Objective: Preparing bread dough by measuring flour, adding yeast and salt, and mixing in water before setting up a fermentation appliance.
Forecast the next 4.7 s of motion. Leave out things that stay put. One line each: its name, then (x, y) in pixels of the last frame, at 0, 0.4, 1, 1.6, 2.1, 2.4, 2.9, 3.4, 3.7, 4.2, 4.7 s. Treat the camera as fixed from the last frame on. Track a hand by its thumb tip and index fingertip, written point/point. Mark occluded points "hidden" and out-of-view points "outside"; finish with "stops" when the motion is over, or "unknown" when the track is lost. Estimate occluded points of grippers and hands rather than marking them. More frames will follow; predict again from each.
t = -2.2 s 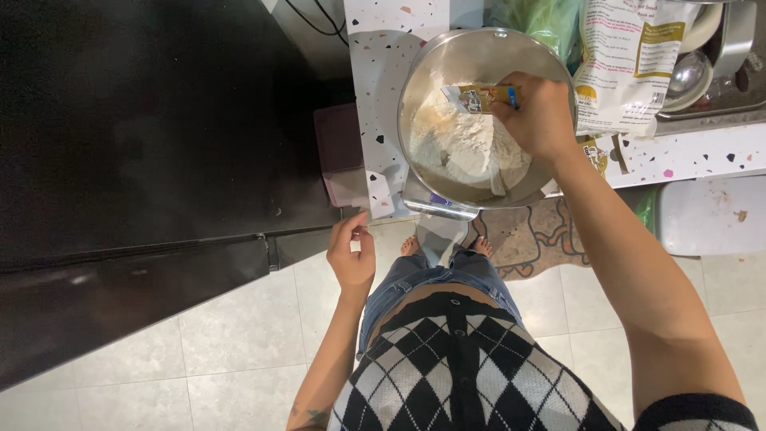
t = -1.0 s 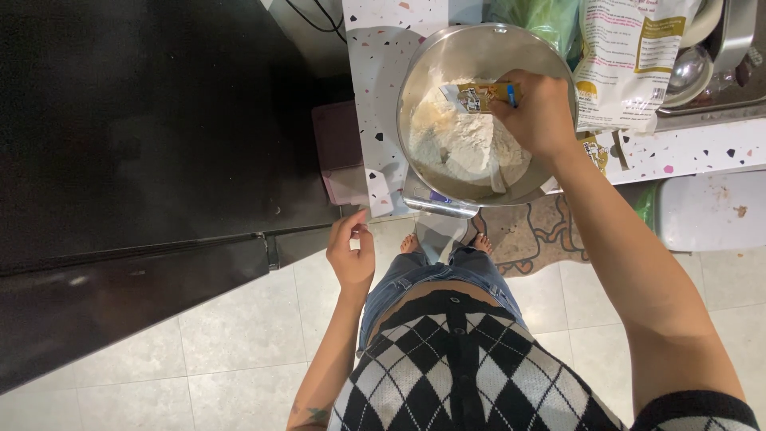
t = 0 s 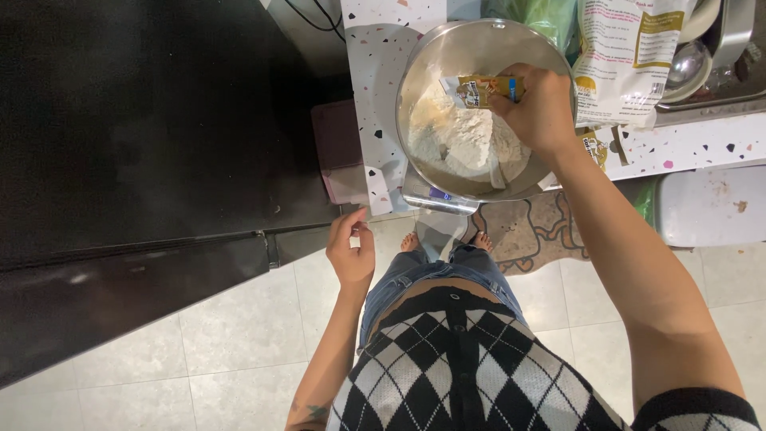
gold and white yeast sachet: (482, 91) (475, 95) (491, 82) (482, 93) (483, 90) (498, 79) (534, 68) (469, 187) (516, 190) outside outside
left hand: (364, 226)/(364, 209) (365, 226)/(365, 210) (365, 227)/(364, 210) (365, 228)/(365, 209) (364, 228)/(365, 210) (366, 227)/(365, 210) (368, 224)/(369, 208) (461, 211)/(443, 186) (503, 197)/(492, 191) outside outside
right hand: (493, 101)/(503, 79) (489, 100)/(496, 82) (496, 95)/(504, 75) (492, 101)/(503, 80) (492, 99)/(501, 79) (499, 93)/(505, 78) (533, 87)/(522, 72) (505, 173)/(467, 168) (553, 183)/(519, 178) (727, 207)/(707, 187) (658, 240)/(643, 228)

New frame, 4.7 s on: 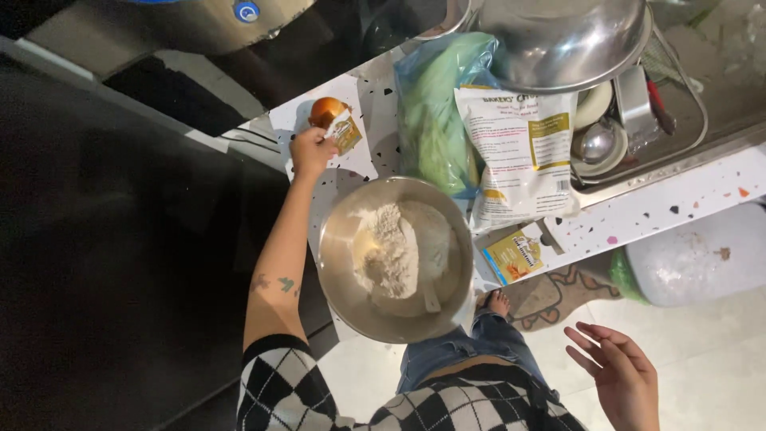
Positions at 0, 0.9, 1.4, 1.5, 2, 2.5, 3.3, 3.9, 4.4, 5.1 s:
left hand: (332, 138)/(331, 137) (325, 66)/(314, 52) (309, 86)/(298, 87) (303, 90)/(292, 93) (291, 239)/(283, 227) (512, 382)/(505, 365) outside outside outside outside
right hand: (610, 342)/(593, 329) (546, 343)/(535, 335) (550, 357)/(537, 349) (552, 359)/(540, 350) (582, 427)/(568, 407) outside/(587, 430) outside outside outside outside

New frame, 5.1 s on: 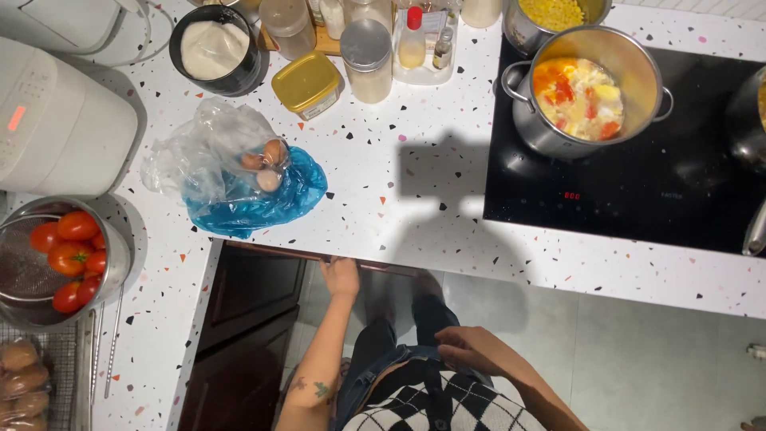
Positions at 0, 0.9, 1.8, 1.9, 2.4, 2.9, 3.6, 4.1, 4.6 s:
dark brown wooden cabinet door: (347, 273) (300, 295) (297, 318) stops
left hand: (349, 261)/(347, 247) (344, 304)/(344, 294) outside outside outside outside (316, 351)/(332, 339) (327, 352)/(341, 347) (310, 308)/(329, 300)
right hand: (439, 348)/(437, 337) (399, 315)/(390, 304) (350, 275)/(351, 268) (354, 274)/(356, 270) (354, 276)/(358, 274) (345, 274)/(347, 273) (330, 367)/(328, 369) (332, 401)/(324, 400) (311, 350)/(305, 349)

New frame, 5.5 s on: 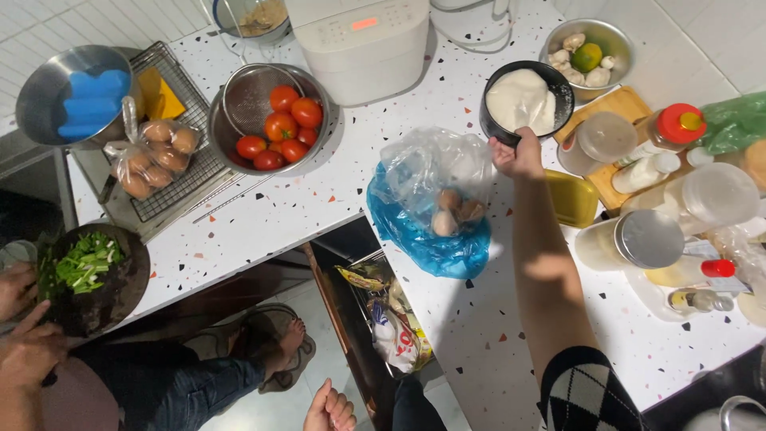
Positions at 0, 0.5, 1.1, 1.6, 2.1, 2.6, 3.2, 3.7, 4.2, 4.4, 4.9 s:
black pot holding a white bag of sugar: (525, 103) (526, 121) (326, 409) outside outside outside outside outside outside outside outside
left hand: (327, 378)/(328, 408) outside outside outside outside outside outside outside outside outside outside
right hand: (516, 129)/(499, 131) (548, 147)/(526, 146) (415, 383)/(399, 364) outside outside outside outside outside outside outside outside

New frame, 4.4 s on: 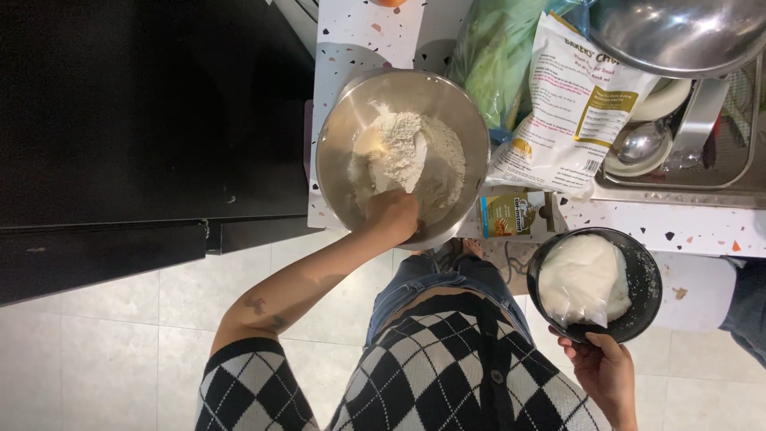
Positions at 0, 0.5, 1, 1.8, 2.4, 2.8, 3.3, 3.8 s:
white plastic rice paddle: (410, 168) (434, 174) (420, 163) (420, 162) (426, 156) (405, 168) (435, 126) (442, 111)
black pot holding a white bag of sugar: (594, 285) (598, 280) (615, 250) (617, 227) stops
left hand: (410, 220)/(404, 215) (407, 204)/(397, 202) (381, 203)/(369, 211) (381, 204)/(362, 222) (384, 200)/(379, 217) (382, 197)/(382, 215) (468, 219)/(444, 201) (371, 68)/(333, 20)
right hand: (592, 334)/(569, 322) (596, 328)/(574, 317) (613, 296)/(593, 286) (636, 275)/(605, 268) (506, 193)/(517, 125) (467, 176)/(481, 110) (454, 189)/(432, 179) (467, 177)/(460, 161)

